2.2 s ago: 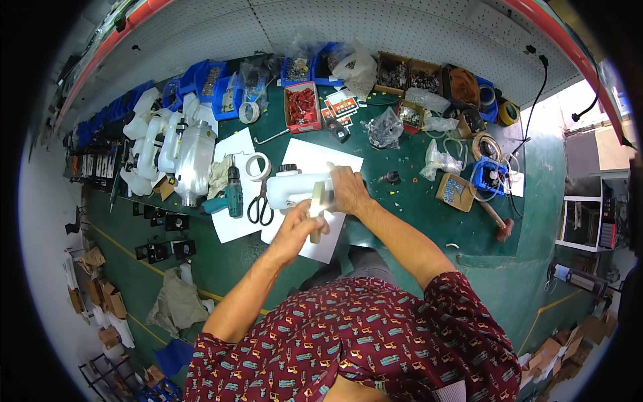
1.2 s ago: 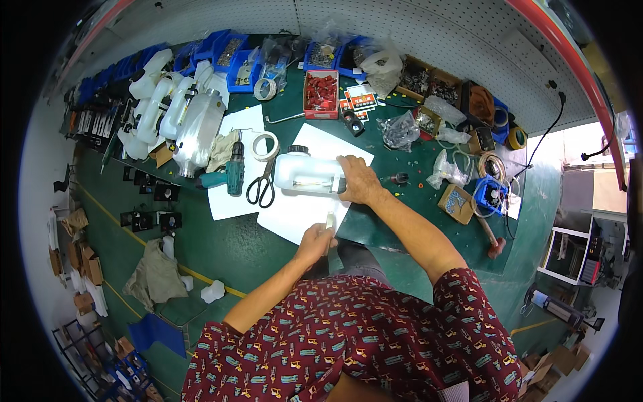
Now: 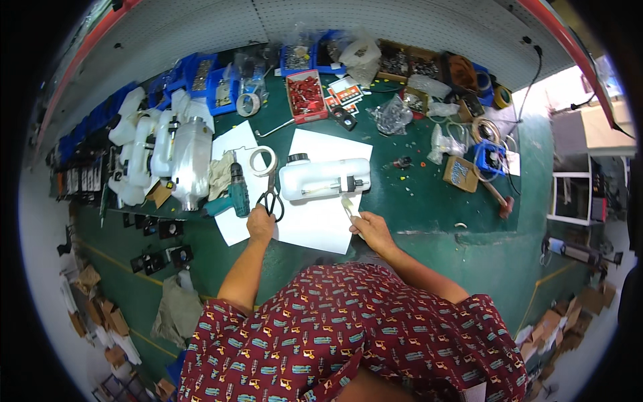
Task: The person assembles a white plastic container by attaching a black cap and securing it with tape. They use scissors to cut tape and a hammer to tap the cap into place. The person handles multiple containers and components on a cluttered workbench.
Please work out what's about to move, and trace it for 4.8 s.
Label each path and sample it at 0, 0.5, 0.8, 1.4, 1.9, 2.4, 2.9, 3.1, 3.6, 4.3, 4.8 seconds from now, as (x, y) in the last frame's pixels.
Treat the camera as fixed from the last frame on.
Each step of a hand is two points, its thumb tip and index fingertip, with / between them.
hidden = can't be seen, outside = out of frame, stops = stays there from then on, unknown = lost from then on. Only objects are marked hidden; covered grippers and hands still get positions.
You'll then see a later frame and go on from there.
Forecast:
cream masking tape roll: (351, 213) (356, 215) (359, 217) (359, 222) (413, 201) (412, 201) (424, 201) stops
black scissors: (271, 198) (263, 230) (294, 223) (318, 203) (322, 209) (333, 204) stops
short clear hose: (455, 136) (455, 136) (455, 136) (455, 136) (455, 136) (455, 136) (455, 136) (458, 132) (456, 159) (433, 172) (430, 177)
left hand: (271, 216)/(263, 212) (268, 247)/(263, 244) (289, 243)/(294, 234) (310, 216)/(309, 213) (308, 218)/(305, 208) (337, 193)/(348, 158) (334, 199)/(336, 158) (350, 198)/(349, 170) (436, 175)/(439, 178) (405, 184)/(400, 170) (403, 167)/(397, 154)
right hand: (353, 218)/(351, 222) (354, 215)/(356, 217) (357, 215)/(359, 216) (356, 221)/(360, 220) (395, 205)/(401, 201) (408, 207)/(414, 200) (448, 139)/(451, 134) (430, 130)/(442, 122) (447, 185)/(448, 179) (441, 187)/(437, 181) (439, 187)/(436, 185)

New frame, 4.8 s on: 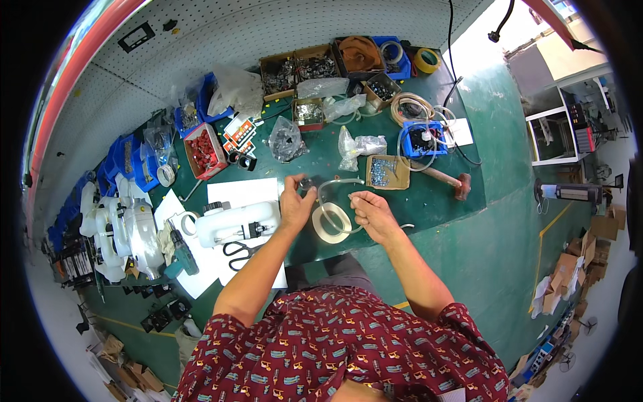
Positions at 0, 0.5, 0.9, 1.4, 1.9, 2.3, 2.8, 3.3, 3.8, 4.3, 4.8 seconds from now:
short clear hose: (323, 201) (331, 196) (323, 194) (322, 198) (323, 199) (324, 197) (328, 195) (331, 215) (293, 222) (287, 217) (287, 214)
small dark torch lighter: (304, 185) (319, 211) (313, 207) (313, 206) (314, 207) (314, 205) (315, 202) (297, 176) (305, 180) stops
left hand: (314, 188)/(305, 176) (326, 222)/(322, 200) (314, 221)/(314, 198) (301, 219)/(309, 196) (302, 220)/(309, 197) (301, 219)/(309, 195) (305, 213)/(311, 194) (300, 185)/(298, 171) (265, 242)/(257, 195) (265, 235)/(262, 199) (266, 233)/(263, 199)
right hand: (354, 200)/(351, 198) (346, 197)/(340, 196) (347, 200)/(338, 200) (339, 202)/(333, 204) (340, 204)/(334, 205) (340, 203)/(333, 204) (343, 201)/(337, 203) (345, 217)/(342, 220) (295, 225)/(293, 227) (280, 223)/(277, 226) (280, 221)/(277, 225)

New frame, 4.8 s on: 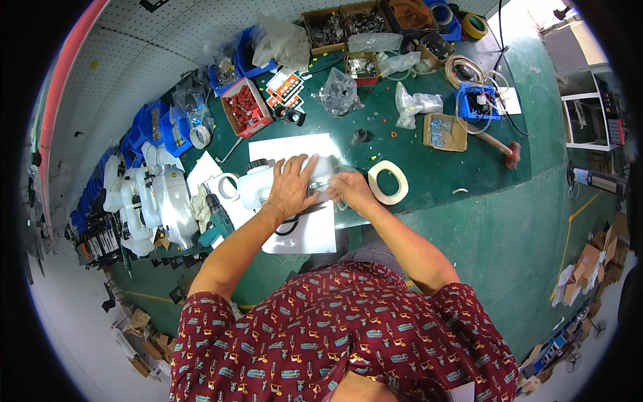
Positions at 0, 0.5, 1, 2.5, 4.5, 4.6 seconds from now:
white plastic tank with pump attached: (281, 182) (281, 180) (282, 182) (280, 180) (156, 186) (154, 180)
short clear hose: (344, 171) (347, 170) (347, 169) (345, 168) (211, 180) (207, 169)
left hand: (315, 193)/(314, 155) (319, 194)/(317, 157) (318, 192)/(316, 157) (320, 196)/(318, 160) (196, 190)/(171, 157) (187, 185)/(166, 151)
right hand: (332, 180)/(328, 184) (331, 184)/(330, 187) (337, 186)/(336, 183) (334, 189)/(336, 189) (371, 194)/(370, 193) (372, 196)/(372, 195)

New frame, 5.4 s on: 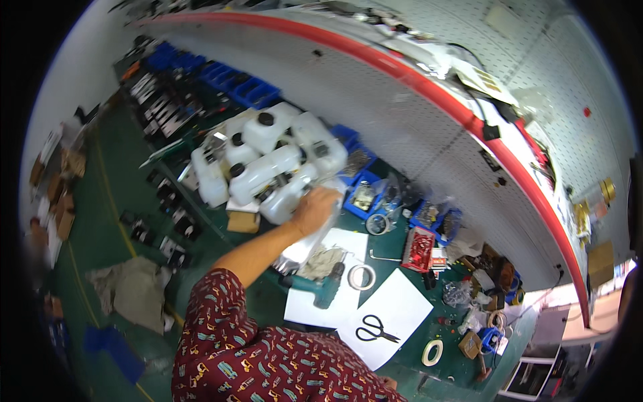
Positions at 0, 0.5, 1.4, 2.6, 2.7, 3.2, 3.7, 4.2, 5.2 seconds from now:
white plastic tank with black cap: hidden (193, 348) (193, 348) (200, 350) (201, 348) (161, 328) (173, 341) (250, 385) (402, 322)
left hand: (320, 205)/(329, 196) (253, 386)/(250, 384) (214, 398)/(215, 398) (212, 353)/(212, 360) (212, 352)/(212, 356) (173, 338)/(177, 337) (167, 347)/(168, 334) (236, 379)/(242, 364) (385, 307)/(400, 299)
right hand: (376, 369)/(375, 375) (366, 323)/(370, 334) (298, 344)/(305, 344) (208, 330)/(213, 332) (207, 331)/(212, 333) (203, 328)/(208, 333) (184, 351)/(201, 340) outside outside

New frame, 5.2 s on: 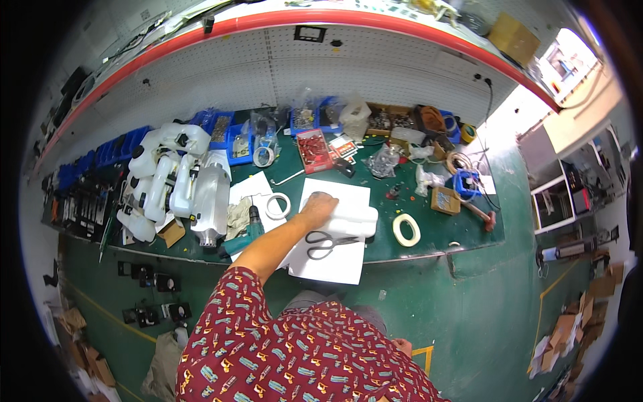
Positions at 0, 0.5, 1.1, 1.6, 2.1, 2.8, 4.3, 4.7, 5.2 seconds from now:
white plastic tank with black cap: (344, 219) (342, 216) (330, 215) stops
clear plastic bag: (433, 180) (433, 180) (436, 171) (426, 176) (409, 200) (421, 157) (393, 129) stops
silver cylindrical pump: hidden (432, 179) (440, 172) (428, 176) (411, 199) (401, 226) (395, 212) (392, 223) (425, 191)
left hand: (324, 218)/(333, 202) (318, 219)/(320, 204) (356, 224)/(357, 220) (404, 176)/(408, 182) (408, 198)/(410, 190) (394, 154)/(391, 149) (364, 202)/(367, 203) (377, 237)/(368, 230) (281, 202)/(280, 198)
right hand: (391, 340)/(389, 342) (415, 236)/(415, 235) (443, 172)/(441, 174) (444, 179)/(437, 174) (404, 198)/(397, 199) (398, 216)/(394, 215) (390, 207)/(381, 205) (385, 233)/(386, 240) (427, 175)/(419, 178)

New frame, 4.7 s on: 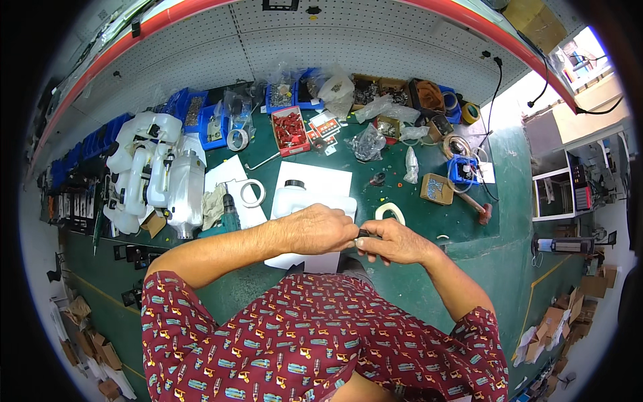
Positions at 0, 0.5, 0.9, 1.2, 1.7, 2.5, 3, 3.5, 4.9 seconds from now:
silver cylindrical pump: (366, 235) (412, 197) (365, 185) (379, 188) (403, 196) (349, 194) (351, 199) (352, 208) (348, 196)
black ribbed rubber mount: hidden hidden hidden hidden (275, 211) (328, 200) (328, 203) (330, 204) (335, 185)
left hand: (350, 247)/(341, 237) (252, 195)/(253, 189) (358, 203)/(359, 217) (349, 222)/(343, 231) (264, 200)/(276, 197) (315, 193)/(331, 190) (329, 212)/(324, 187) (331, 214)/(327, 188) (343, 200)/(332, 167)
right hand: (359, 245)/(361, 249) (417, 175)/(409, 178) (375, 165)/(367, 166) (406, 167)/(396, 171) (418, 181)/(409, 181) (358, 190)/(355, 181) (368, 197)/(363, 187) (368, 213)/(367, 194) (350, 209)/(358, 195)

